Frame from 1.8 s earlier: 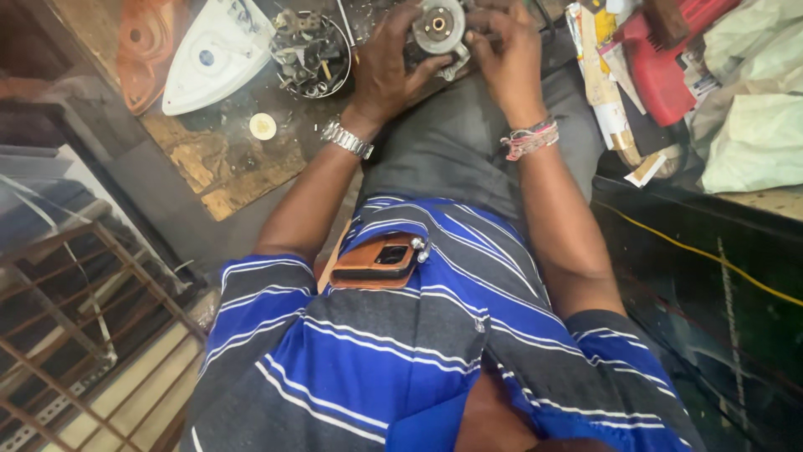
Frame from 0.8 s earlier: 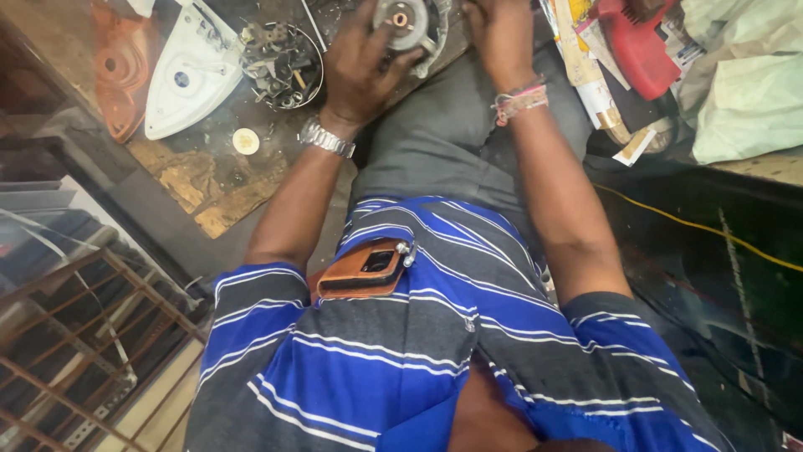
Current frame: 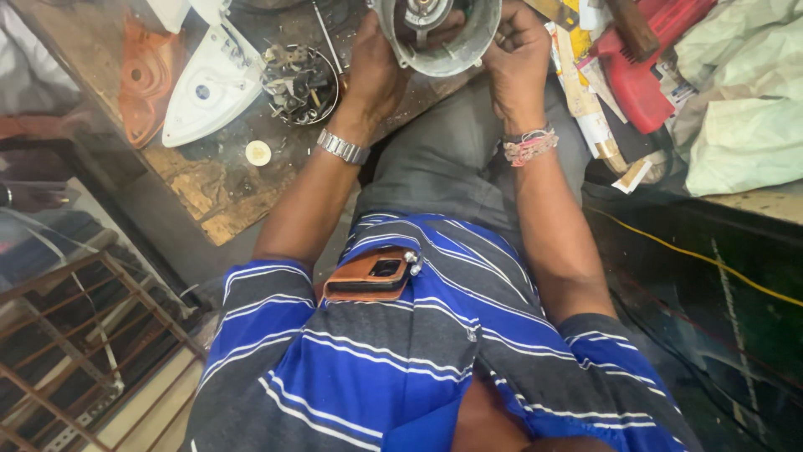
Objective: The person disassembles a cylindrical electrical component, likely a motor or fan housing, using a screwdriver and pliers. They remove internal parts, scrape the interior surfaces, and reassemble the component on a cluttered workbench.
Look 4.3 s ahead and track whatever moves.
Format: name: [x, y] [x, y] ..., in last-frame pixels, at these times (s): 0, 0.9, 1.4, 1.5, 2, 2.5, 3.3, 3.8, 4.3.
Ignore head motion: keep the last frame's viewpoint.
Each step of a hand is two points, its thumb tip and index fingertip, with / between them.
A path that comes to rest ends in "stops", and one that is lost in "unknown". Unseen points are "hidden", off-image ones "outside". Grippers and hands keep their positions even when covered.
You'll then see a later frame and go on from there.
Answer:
cylindrical metal housing: [439, 28] [472, 29] [456, 25] [453, 32] [446, 36] [425, 16] [434, 11] stops
green-handled screwdriver: hidden hidden [471, 11] [465, 10] [487, 16] [516, 24] [492, 46] [478, 60] [445, 25]
left hand: [396, 11]/outside [420, 26]/[436, 10] [413, 21]/outside [411, 19]/outside [407, 16]/outside outside/[407, 0] [393, 1]/outside outside outside
right hand: [475, 37]/[483, 27] [457, 33]/[468, 12] [469, 39]/[480, 17] [452, 51]/[466, 24] [467, 39]/[487, 14] [521, 34]/[525, 16] [485, 52]/[489, 29] [463, 58]/[470, 56] [459, 63]/[465, 41]

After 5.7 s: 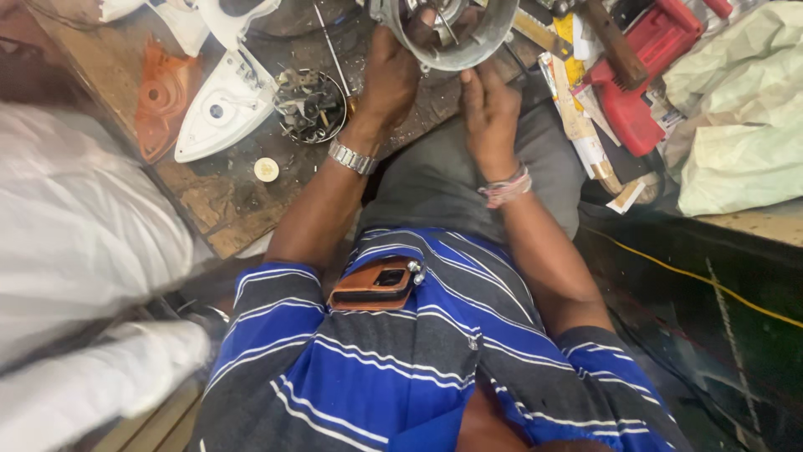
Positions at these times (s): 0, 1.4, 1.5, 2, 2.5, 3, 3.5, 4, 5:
cylindrical metal housing: [445, 25] [461, 50] [457, 48] [355, 38] [380, 50] [428, 59] [455, 60] [451, 63] [427, 52]
green-handled screwdriver: [452, 34] [501, 83] [499, 82] [498, 60] [492, 53] [485, 47] [479, 40] hidden hidden
left hand: [434, 24]/[435, 7] [428, 49]/[418, 1] [432, 50]/[425, 7] [370, 42]/[364, 16] [380, 41]/[377, 24] [418, 51]/[427, 31] [436, 57]/[437, 39] [447, 59]/[441, 40] [412, 50]/[425, 36]
right hand: [475, 61]/[477, 54] [489, 76]/[481, 76] [485, 78]/[480, 74] [495, 69]/[501, 47] [487, 66]/[479, 37] [486, 61]/[484, 33] [531, 56]/[529, 31] [496, 73]/[507, 40] [489, 49]/[491, 32]

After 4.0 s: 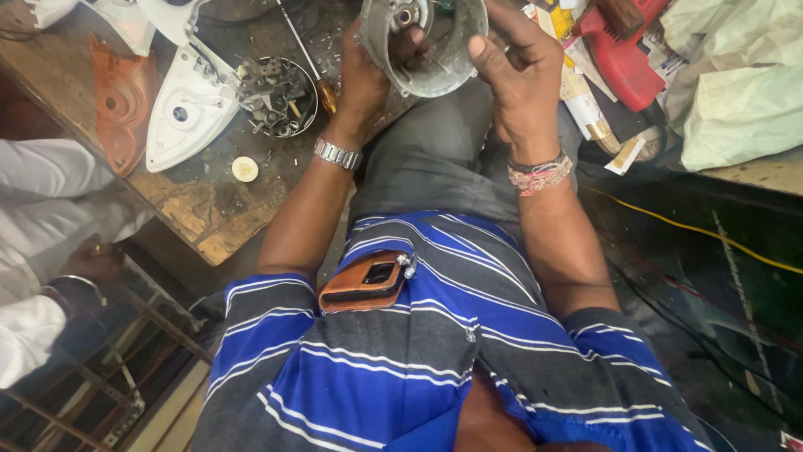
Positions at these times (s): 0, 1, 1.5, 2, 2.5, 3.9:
cylindrical metal housing: [423, 41] [396, 30] [412, 53] stops
green-handled screwdriver: hidden hidden [472, 69] [465, 71] [431, 67] [425, 64]
left hand: [419, 36]/[411, 15] [379, 31]/[392, 12] [408, 56]/[401, 7] [410, 59]/[405, 14] [406, 57]/[399, 14] [391, 48]/[386, 6]
right hand: [471, 47]/[480, 9] [467, 17]/outside [455, 69]/[455, 48] [451, 75]/[443, 58] [445, 83]/[436, 73] [447, 80]/[440, 87]

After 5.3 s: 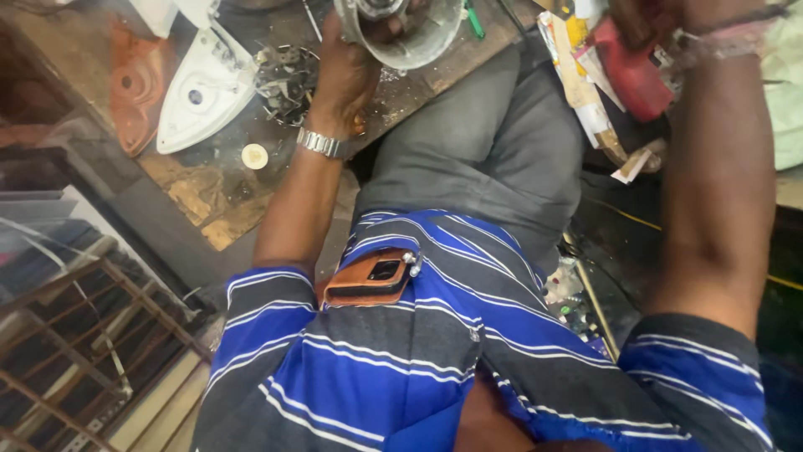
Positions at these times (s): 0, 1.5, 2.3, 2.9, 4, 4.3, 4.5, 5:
cylindrical metal housing: [401, 25] outside outside outside [436, 3] outside outside outside
red-handled pliers: hidden [468, 1] outside outside [510, 47] [502, 20] outside outside
left hand: [395, 26]/[390, 2] [413, 4]/outside outside outside outside outside outside outside
right hand: [671, 47]/[680, 12] [515, 42]/outside [549, 10]/outside [534, 5]/outside [550, 100]/[511, 80] [536, 57]/[535, 22] [529, 23]/outside [578, 24]/outside

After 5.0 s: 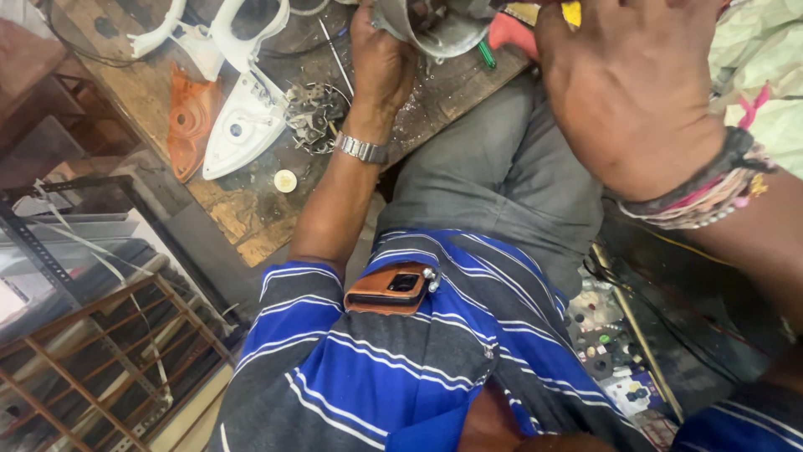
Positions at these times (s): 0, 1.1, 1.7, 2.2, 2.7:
cylindrical metal housing: [433, 21] [435, 30] [441, 91] [444, 85] [440, 84]
red-handled pliers: [508, 31] [549, 21] [524, 106] [514, 112] [503, 113]
left hand: [417, 17]/outside [409, 12]/[411, 6] [416, 90]/[414, 65] [416, 86]/[414, 58] [417, 85]/[417, 55]
right hand: [571, 50]/[567, 18] [613, 58]/[593, 33] [555, 158]/[541, 105] [526, 164]/[517, 118] [527, 164]/[513, 114]

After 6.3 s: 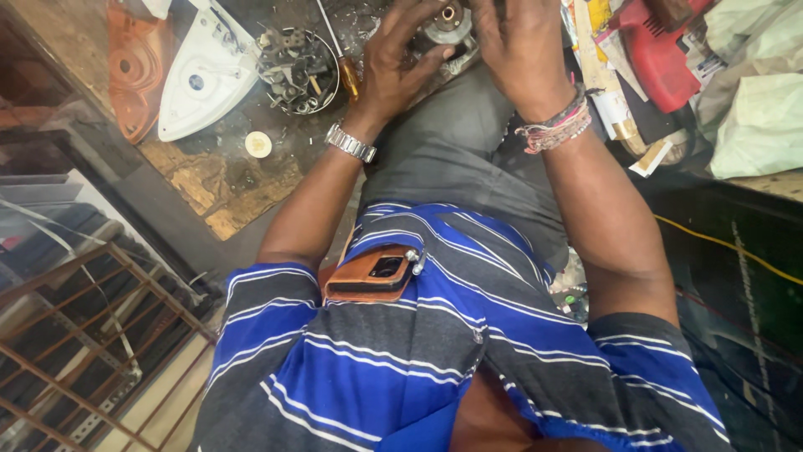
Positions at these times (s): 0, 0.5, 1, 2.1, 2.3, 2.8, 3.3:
cylindrical metal housing: [445, 34] [427, 51] [438, 34] [430, 43] [431, 30] [424, 36] [428, 40]
left hand: [450, 50]/[437, 1] [445, 54]/outside [450, 50]/outside [442, 50]/outside [445, 49]/[423, 2] [443, 50]/outside [444, 54]/outside

